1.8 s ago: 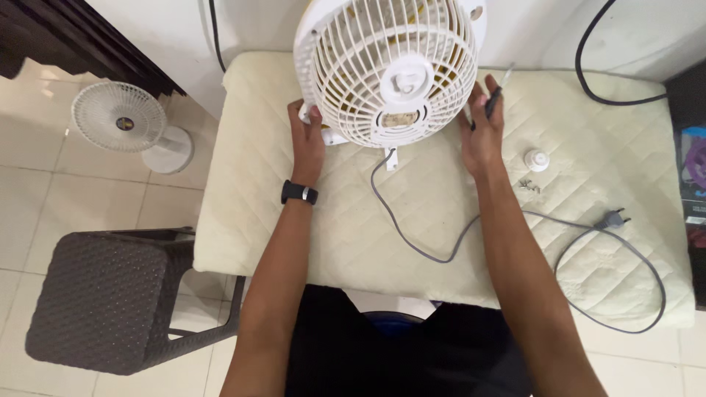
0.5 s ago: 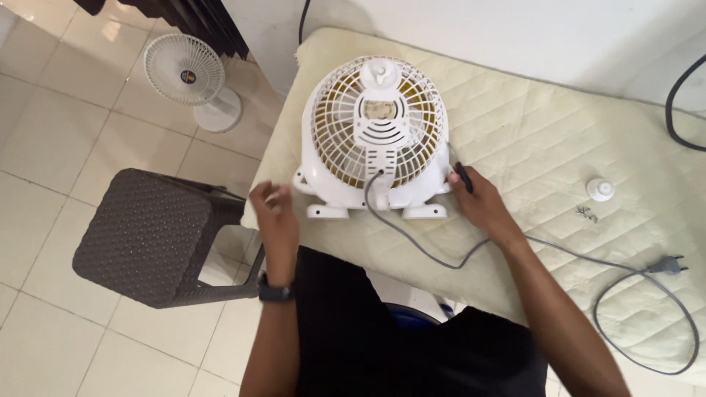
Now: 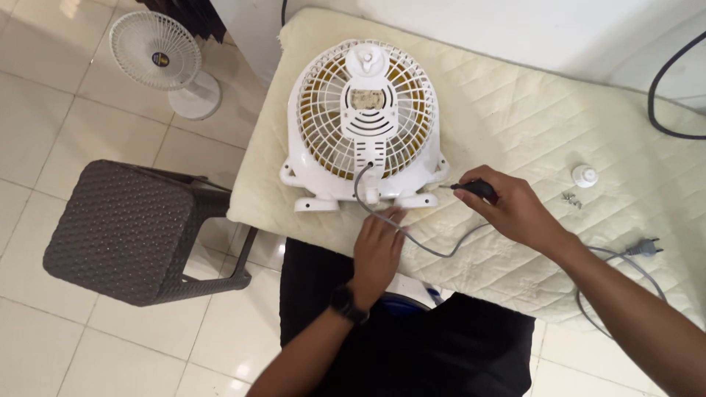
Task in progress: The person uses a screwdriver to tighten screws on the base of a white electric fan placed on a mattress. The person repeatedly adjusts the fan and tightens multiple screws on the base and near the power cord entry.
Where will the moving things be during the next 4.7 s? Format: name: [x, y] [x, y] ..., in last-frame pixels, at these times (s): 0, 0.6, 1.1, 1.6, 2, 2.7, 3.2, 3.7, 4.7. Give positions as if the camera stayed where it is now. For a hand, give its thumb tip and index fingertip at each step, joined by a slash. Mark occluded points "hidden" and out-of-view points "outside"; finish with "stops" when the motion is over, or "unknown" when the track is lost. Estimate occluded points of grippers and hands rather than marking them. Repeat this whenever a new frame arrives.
black-handled screwdriver: [470, 189] [442, 191] [439, 194] [437, 197] [422, 194] [425, 195] hidden hidden hidden
left hand: [405, 228]/[403, 209] [422, 210]/[417, 187] [420, 210]/[415, 187] [425, 210]/[421, 193] [420, 207]/[417, 193] [415, 209]/[413, 192] [418, 208]/[416, 200] [418, 212]/[416, 201] [416, 215]/[420, 205]
right hand: [459, 197]/[465, 186] [432, 195]/[446, 184] [432, 199]/[447, 193] [423, 200]/[447, 196] [416, 203]/[430, 191] [401, 194]/[389, 179] [444, 161]/[428, 160] [398, 184]/[384, 183] [407, 177]/[390, 190]

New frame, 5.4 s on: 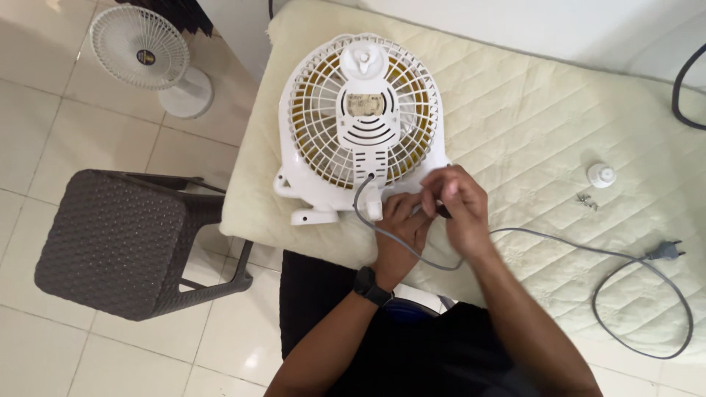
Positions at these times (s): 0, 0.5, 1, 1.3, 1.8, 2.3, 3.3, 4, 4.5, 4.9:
white and yellow electric fan: [362, 124] [358, 121] [362, 117] [369, 117] [360, 119] [362, 116] [370, 122] [378, 119] [410, 107] [461, 105]
black-handled screwdriver: [441, 210] hidden hidden hidden [443, 202] [453, 181] [472, 142] [475, 121] [512, 117] [557, 125]
left hand: [426, 220]/[432, 211] [428, 219]/[428, 204] [438, 211]/[440, 198] [440, 214]/[440, 190] [439, 213]/[434, 188] [434, 210]/[430, 185] [296, 228]/[291, 218] [299, 171]/[299, 160] [321, 174]/[321, 156] [360, 156]/[362, 140]
right hand: [450, 181]/[427, 185] [448, 179]/[428, 185] [442, 198]/[434, 189] [471, 218]/[455, 205] [451, 209]/[464, 205] [443, 206]/[444, 198] [460, 146]/[456, 153] [464, 124]/[457, 128] [494, 123]/[490, 119] [537, 132]/[534, 124]

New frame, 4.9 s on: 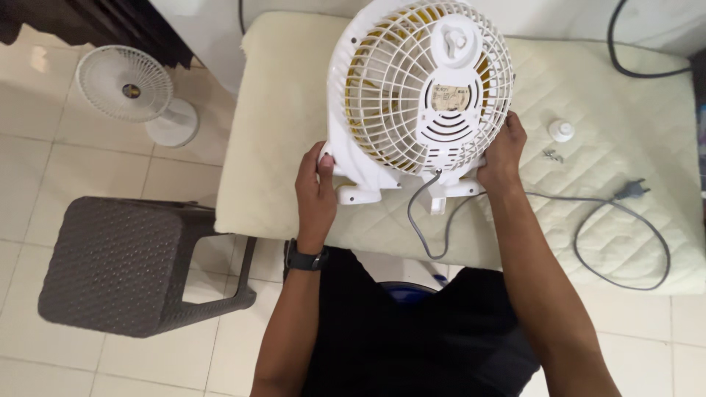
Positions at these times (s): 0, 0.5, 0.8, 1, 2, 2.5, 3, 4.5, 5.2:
white and yellow electric fan: [417, 97] [459, 97] [461, 96] [460, 96] [463, 103] [466, 103] [461, 101] [469, 106] [469, 106]
black-handled screwdriver: [508, 106] [566, 108] [573, 112] [574, 115] [600, 138] [589, 157] [583, 168] [603, 196] [442, 246]
left hand: [327, 156]/[328, 141] [363, 141]/[367, 131] [365, 137]/[371, 129] [365, 138]/[369, 130] [366, 142]/[365, 134] [373, 142]/[372, 132] [373, 143]/[372, 131] [384, 182]/[381, 159] [415, 255]/[421, 238]
right hand: [492, 115]/[488, 108] [551, 115]/[543, 119] [560, 117]/[550, 123] [562, 120]/[549, 125] [583, 141]/[586, 142] [579, 162]/[598, 147] [577, 171]/[589, 155] [577, 193]/[576, 201] [423, 253]/[426, 243]

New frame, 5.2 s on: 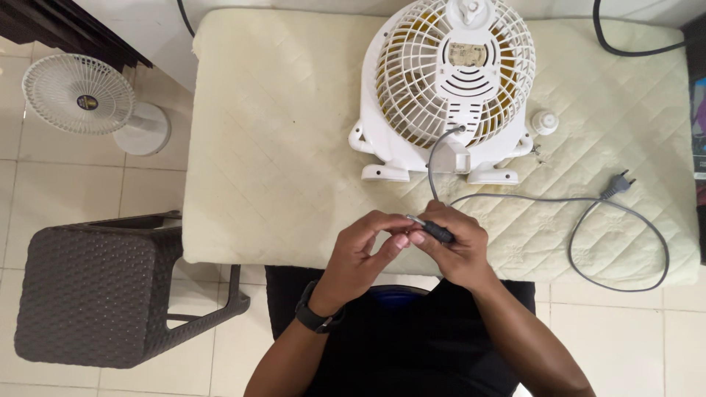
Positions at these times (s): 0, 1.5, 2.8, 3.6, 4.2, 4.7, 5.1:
white and yellow electric fan: [448, 86] [453, 85] [444, 89] [441, 86] [441, 81] [452, 85] [443, 72]
black-handled screwdriver: [432, 228] [553, 167] [413, 179] [392, 166] [573, 138] [563, 144] [553, 150]
left hand: [405, 239]/[410, 221] [374, 184]/[378, 168] [377, 182]/[372, 160] [377, 183]/[372, 159] [377, 179]/[365, 155] [374, 166]/[371, 161] [361, 151]/[367, 149]
right hand: [413, 237]/[415, 226] [535, 161]/[531, 168] [402, 191]/[417, 167] [384, 176]/[396, 156] [601, 105]/[609, 101] [537, 88]/[518, 117] [540, 83]/[521, 118]

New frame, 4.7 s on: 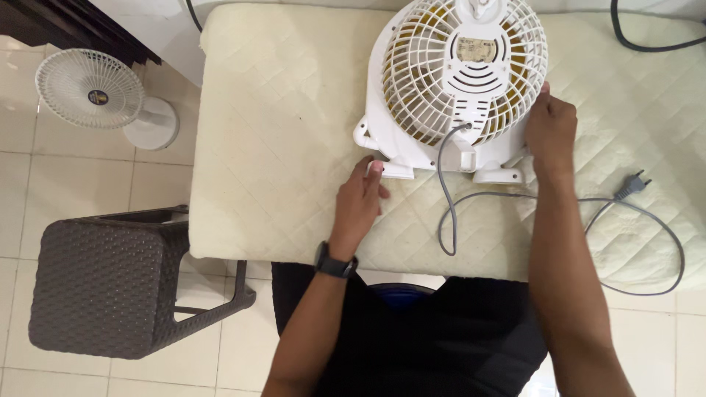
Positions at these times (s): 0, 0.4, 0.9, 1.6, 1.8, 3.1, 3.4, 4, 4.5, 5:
white and yellow electric fan: [457, 84] [448, 72] [435, 223] [473, 113] [481, 84] [453, 79] [453, 78] [446, 80] [434, 88] [431, 87]
black-handled screwdriver: [570, 143] [559, 149] [542, 160] hidden hidden hidden hidden hidden [523, 116] [521, 115]
left hand: [379, 165]/[376, 161] [366, 151]/[373, 148] [344, 152]/[371, 142] [349, 126]/[361, 125] [349, 130]/[361, 134] [359, 154]/[366, 158] [359, 155]/[365, 157] [353, 155]/[360, 161] [351, 160]/[357, 163] [351, 161]/[356, 163]
right hand: [544, 86]/[524, 115] [547, 80]/[527, 116] [539, 165]/[530, 149] [521, 113]/[511, 113] [521, 108]/[520, 107] [552, 94]/[525, 105] [554, 91]/[531, 104] [553, 93]/[529, 118] [551, 98]/[525, 127] [548, 100]/[516, 125]

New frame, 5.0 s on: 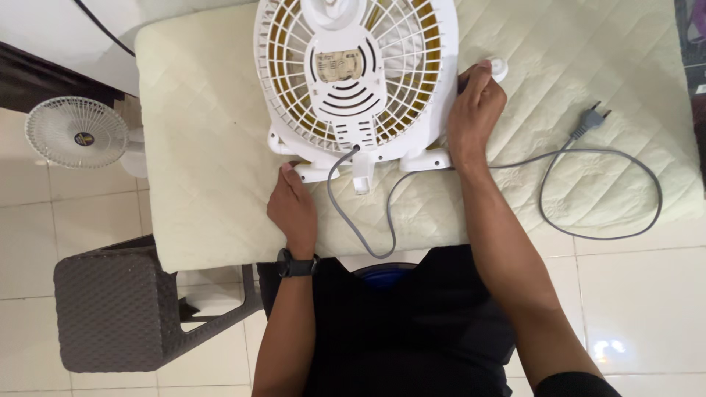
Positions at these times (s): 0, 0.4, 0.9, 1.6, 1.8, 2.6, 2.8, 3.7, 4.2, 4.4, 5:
white and yellow electric fan: [355, 71] [356, 71] [369, 69] [374, 65] [386, 66] [365, 68] stops
black-handled screwdriver: [463, 84] [464, 86] [473, 87] hidden hidden [470, 86] [467, 87] [469, 89] [470, 90] [477, 85] [492, 91]
left hand: [287, 166]/[298, 165] [286, 168]/[298, 165] [287, 167]/[300, 165] [290, 170]/[298, 165] [292, 171]/[297, 166] [290, 171]/[299, 170] [292, 170]/[301, 170] [325, 205]/[332, 186] [372, 213]/[370, 191] [373, 213]/[373, 196] [382, 205]/[387, 194]
right hand: [488, 62]/[461, 94] [488, 63]/[461, 95] [498, 67]/[470, 93] [504, 67]/[489, 96] [523, 73]/[518, 66] [484, 63]/[474, 94] [478, 63]/[472, 97] [470, 71]/[465, 99] [486, 65]/[475, 101] [495, 64]/[474, 92] [510, 68]/[491, 76]

